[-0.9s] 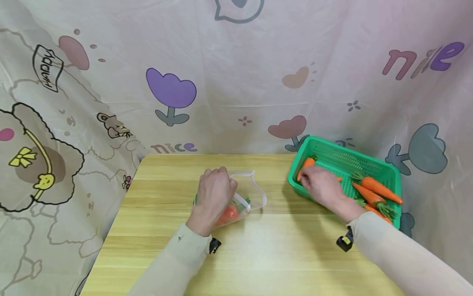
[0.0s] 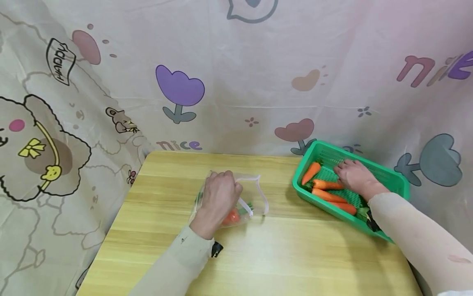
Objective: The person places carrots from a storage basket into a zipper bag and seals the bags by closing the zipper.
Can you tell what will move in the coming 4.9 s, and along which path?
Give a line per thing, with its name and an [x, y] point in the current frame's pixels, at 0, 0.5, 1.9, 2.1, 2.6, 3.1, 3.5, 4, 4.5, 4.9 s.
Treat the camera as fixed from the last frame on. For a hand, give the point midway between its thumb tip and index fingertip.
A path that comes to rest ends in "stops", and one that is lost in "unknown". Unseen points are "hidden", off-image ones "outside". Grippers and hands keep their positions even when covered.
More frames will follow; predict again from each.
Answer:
slender toy carrot: [327, 185] [327, 185] [329, 182] [331, 181] [341, 171] [319, 172] [280, 190] [256, 193] [250, 193] [250, 192]
left hand: [227, 190] [227, 188] [227, 188] [226, 188] [227, 189] [226, 185] [226, 182] [236, 187] stops
right hand: [334, 179] [335, 184] [337, 181] [340, 182] [349, 176] [328, 177] [288, 194] [255, 197] [248, 196] [248, 196]

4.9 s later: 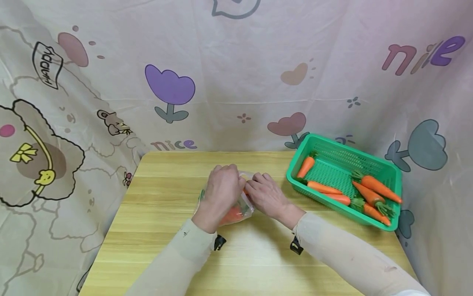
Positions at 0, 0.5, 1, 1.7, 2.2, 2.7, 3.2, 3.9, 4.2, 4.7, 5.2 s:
right hand: [243, 191] [247, 187] [247, 191] [254, 193] [257, 195] [258, 193] [269, 189] [324, 174] [349, 175] [372, 180] [377, 184]

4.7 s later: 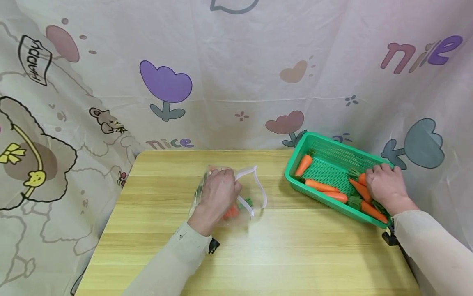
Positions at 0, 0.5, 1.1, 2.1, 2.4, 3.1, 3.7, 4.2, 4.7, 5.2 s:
clear zipper bag: [233, 197] [232, 198] [232, 197] [232, 196] [232, 196] [230, 195] [227, 196] [221, 196] [226, 194] [232, 195]
thick toy carrot: [374, 184] [374, 183] [375, 180] [360, 171] [348, 167] [288, 185] [249, 185] [244, 191] [238, 198] [240, 194]
left hand: [228, 185] [227, 184] [228, 184] [225, 185] [225, 183] [225, 183] [227, 183] [230, 180] [220, 176] [225, 180]
right hand: [370, 179] [374, 182] [376, 184] [358, 176] [350, 174] [292, 188] [245, 187] [234, 190] [244, 192] [252, 199]

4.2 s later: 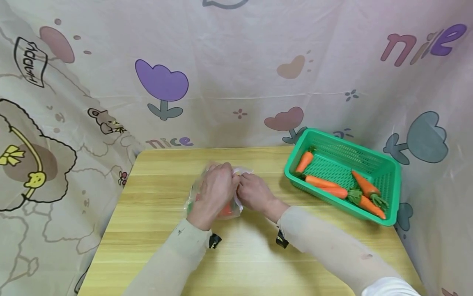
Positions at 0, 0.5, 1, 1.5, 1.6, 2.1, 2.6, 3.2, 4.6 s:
clear zipper bag: [219, 195] [224, 193] [230, 194] [230, 191] [227, 192] [234, 191] stops
left hand: [227, 178] [217, 174] [222, 179] [217, 176] [215, 176] [228, 178] [228, 174] [225, 176] [223, 181]
right hand: [232, 188] [243, 191] [251, 197] [245, 182] [242, 185] [257, 189] [259, 189] [303, 177] [368, 189]

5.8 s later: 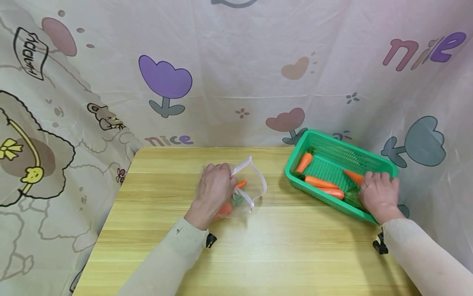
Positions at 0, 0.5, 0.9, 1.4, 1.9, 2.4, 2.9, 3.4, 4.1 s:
tapered toy carrot: [360, 180] [349, 164] [331, 153] [302, 158] [263, 172] [240, 176] [239, 180] [234, 182] hidden
right hand: [365, 188] [359, 172] [342, 164] [317, 161] [274, 174] [238, 177] [238, 177] [259, 188] [245, 174]

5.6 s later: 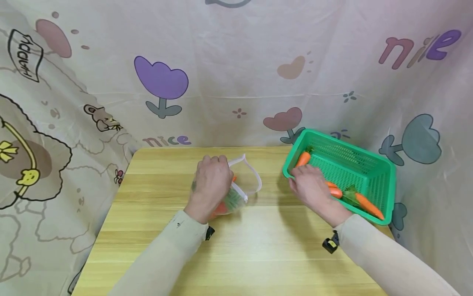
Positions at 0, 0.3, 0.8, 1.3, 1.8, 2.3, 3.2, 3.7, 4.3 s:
leafy toy carrot: [369, 205] [369, 205] [368, 204] [367, 204] [369, 194] [365, 181] [321, 161] [273, 177] [239, 175]
right hand: [290, 179] [321, 178] [354, 181] [368, 195] [373, 194] [367, 180] [325, 165] [278, 179] [238, 178]

